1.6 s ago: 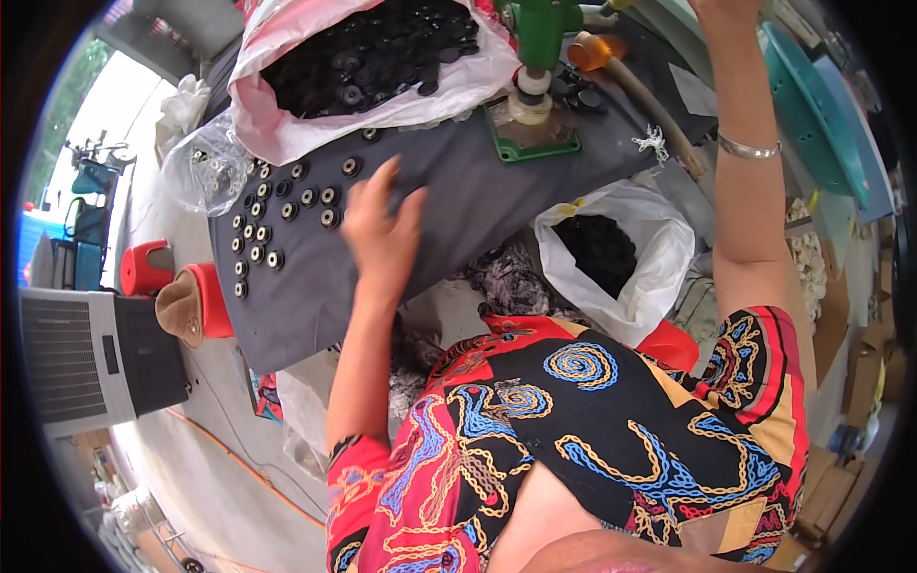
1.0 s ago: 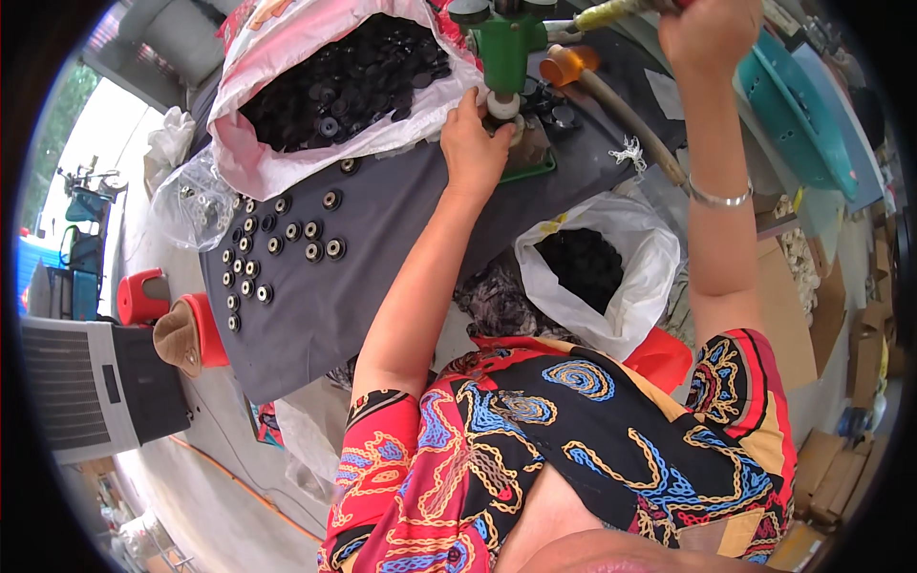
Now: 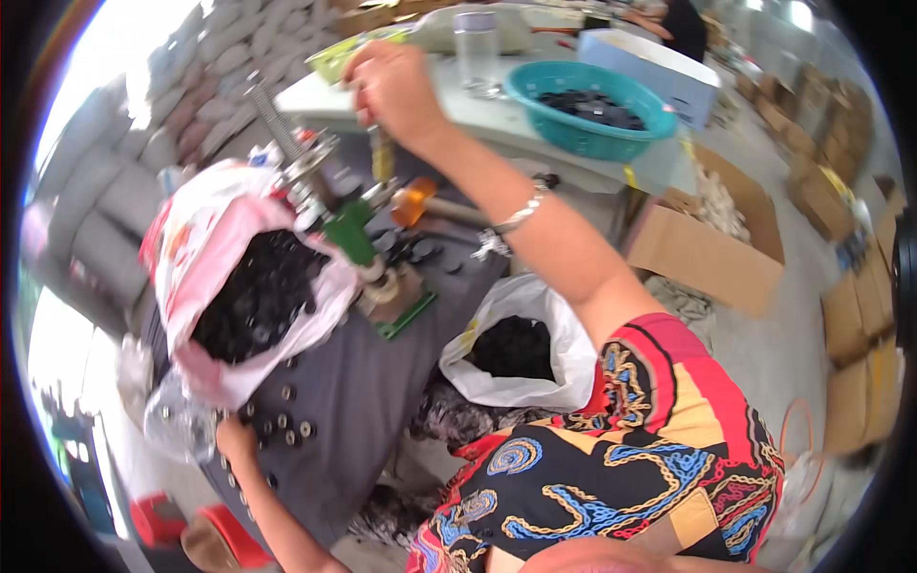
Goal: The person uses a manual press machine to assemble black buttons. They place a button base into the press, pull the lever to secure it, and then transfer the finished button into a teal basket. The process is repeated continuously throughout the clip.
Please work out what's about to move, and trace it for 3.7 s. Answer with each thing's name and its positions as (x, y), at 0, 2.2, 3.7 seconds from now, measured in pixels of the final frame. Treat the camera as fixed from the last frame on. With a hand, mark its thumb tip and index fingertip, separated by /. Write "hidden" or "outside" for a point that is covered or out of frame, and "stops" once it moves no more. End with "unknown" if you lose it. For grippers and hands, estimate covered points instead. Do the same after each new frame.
press lever with red knob: (380, 146) hidden (426, 141)
left hand: (243, 421)/(237, 418) (330, 411)/(313, 397) (274, 469)/(264, 460)
right hand: (360, 76)/(348, 85) (383, 32)/(368, 37) (449, 56)/(427, 57)

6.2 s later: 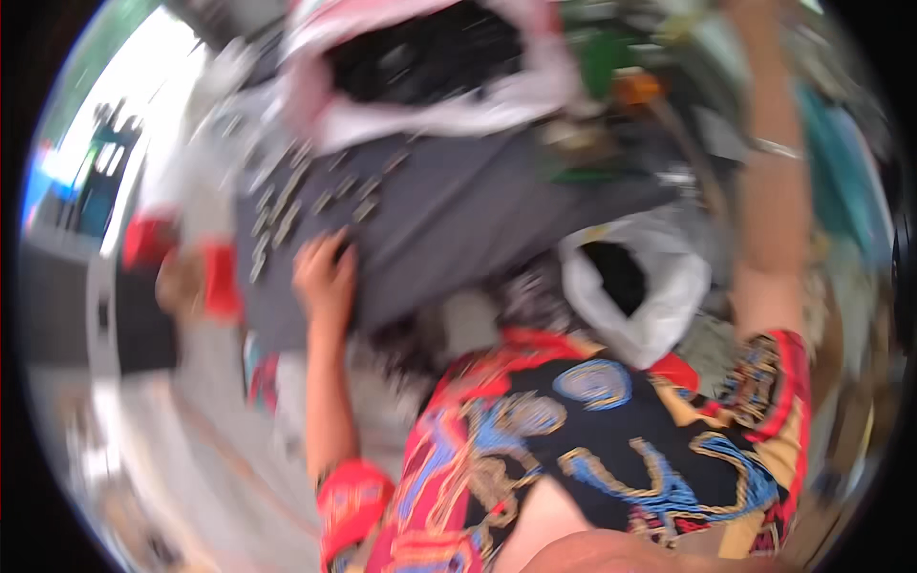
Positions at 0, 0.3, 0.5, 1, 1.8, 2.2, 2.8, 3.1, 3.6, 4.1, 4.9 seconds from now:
press lever with red knob: (685, 24) (660, 6) (670, 11) (662, 16) (644, 37) (651, 47) (684, 99) (686, 55) (672, 113) (672, 113) (648, 33)
black button with metal center: (341, 251) (319, 262) (321, 264) (327, 256) (541, 125) (536, 125) (553, 121) (553, 118) (551, 125) (551, 128) hidden
left hand: (342, 252)/(336, 237) (322, 262)/(317, 251) (325, 262)/(321, 249) (335, 254)/(328, 241) (556, 132)/(534, 110) (558, 131)/(532, 93) (548, 132)/(535, 92) (564, 130)/(539, 88) (560, 131)/(529, 85) (557, 131)/(529, 83) (526, 142)/(532, 128)
right hand: outside outside outside outside outside (764, 12)/(744, 1) (733, 137)/(721, 131) (761, 36)/(743, 26) (717, 174)/(709, 171) (712, 172)/(707, 170) outside

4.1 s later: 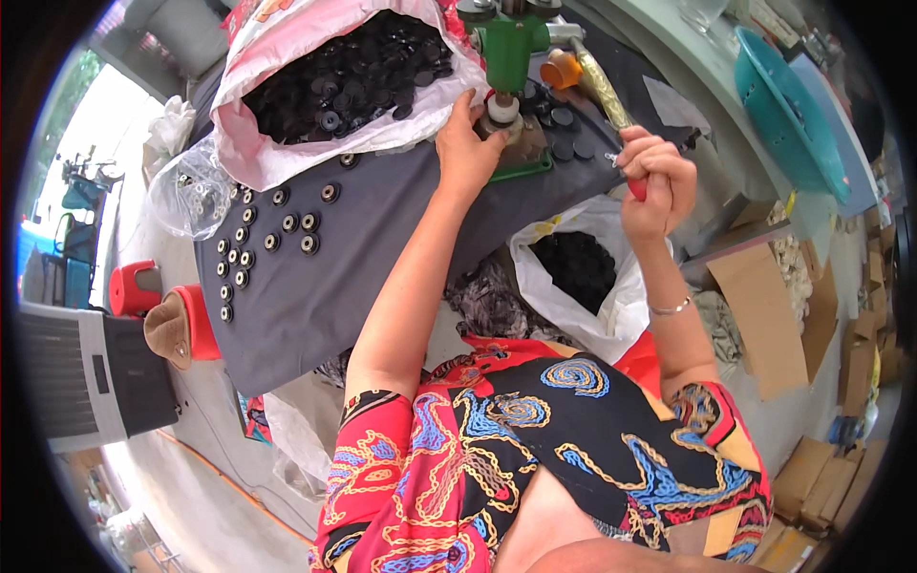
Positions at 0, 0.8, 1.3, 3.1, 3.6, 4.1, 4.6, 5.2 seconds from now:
press lever with red knob: (605, 93) (576, 12) (592, 2) hidden hidden (588, 3) (583, 6) (613, 93)
black button with metal center: (309, 244) (309, 244) (309, 244) (308, 243) (306, 246) (313, 243) (496, 117) (501, 123)
left hand: (501, 127)/(467, 83) (466, 144)/(470, 129) (440, 129)/(446, 108) (318, 244)/(309, 228) (318, 246)/(305, 230) (331, 237)/(318, 217) (507, 129)/(485, 90) (501, 135)/(483, 88)
right hand: (659, 151)/(650, 150) outside outside unknown

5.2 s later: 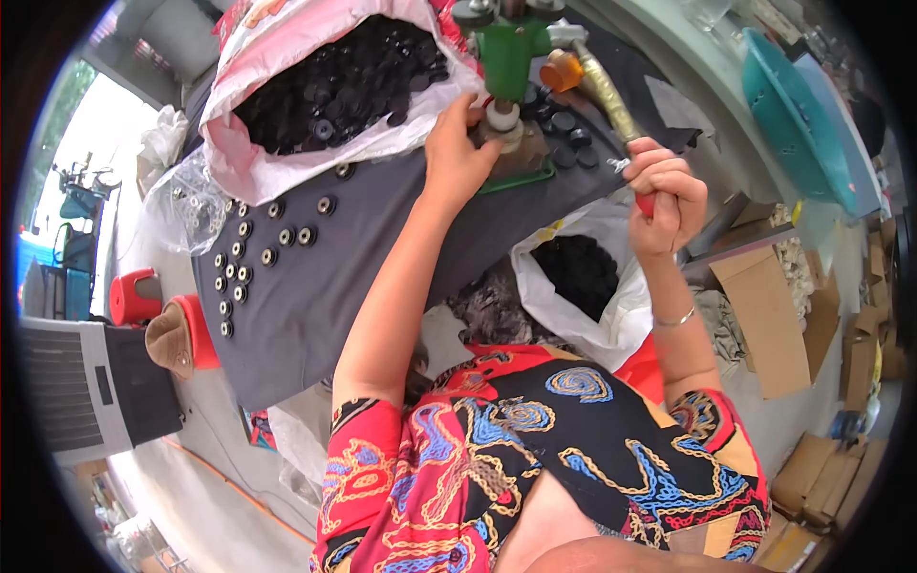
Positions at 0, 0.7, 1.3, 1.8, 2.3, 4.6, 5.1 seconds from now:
press lever with red knob: (609, 97) outside outside outside outside hidden hidden
handful of black button caps: hidden hidden (766, 91) (788, 75) (459, 173) (389, 217) (389, 217)
left hand: (494, 142)/(472, 94) (426, 211)/(419, 188) (436, 221)/(437, 205) (443, 215)/(445, 202) (361, 246)/(358, 232) (237, 325)/(223, 316) (240, 324)/(225, 316)
right hand: (671, 177)/(661, 168) outside (764, 120)/(754, 78) (785, 88)/(777, 67) (466, 190)/(437, 167) unknown

